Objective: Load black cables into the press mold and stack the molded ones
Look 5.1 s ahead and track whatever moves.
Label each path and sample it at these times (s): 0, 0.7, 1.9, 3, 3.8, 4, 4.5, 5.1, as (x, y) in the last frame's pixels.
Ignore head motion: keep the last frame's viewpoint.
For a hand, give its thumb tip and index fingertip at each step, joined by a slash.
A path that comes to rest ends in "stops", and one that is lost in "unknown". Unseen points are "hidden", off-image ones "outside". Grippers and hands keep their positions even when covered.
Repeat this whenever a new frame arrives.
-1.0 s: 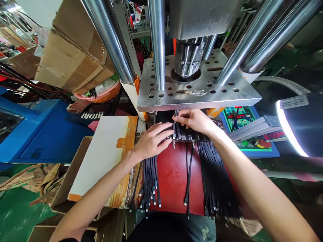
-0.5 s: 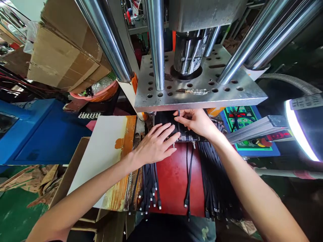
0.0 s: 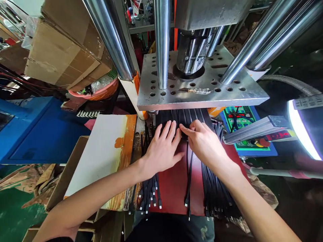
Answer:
pair of short black cables: (189, 176) (189, 176) (182, 193) (195, 204) (208, 165) (197, 127) (190, 126) (193, 121)
left hand: (183, 151)/(180, 129) (171, 112)/(173, 110) (187, 198)/(196, 202) (217, 208)/(212, 207) (191, 118)/(185, 126) (184, 114)/(183, 112) (185, 143)/(190, 134) (198, 151)/(193, 129)
right hand: (190, 131)/(179, 124) (181, 110)/(175, 102) outside (193, 206)/(186, 215) (202, 175)/(211, 187) (196, 125)/(208, 135) (188, 116)/(192, 123) (202, 129)/(190, 123)

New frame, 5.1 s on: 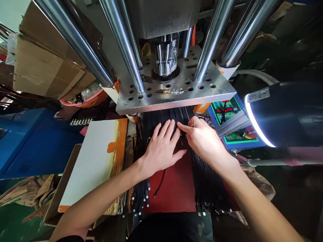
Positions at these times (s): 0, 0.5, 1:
single short black cable: (164, 174) (164, 174) (167, 162)
left hand: (184, 149)/(179, 128) (173, 109)/(172, 107) (163, 176)/(164, 176)
right hand: (186, 127)/(177, 123) (177, 101)/(171, 99) (202, 174)/(206, 178)

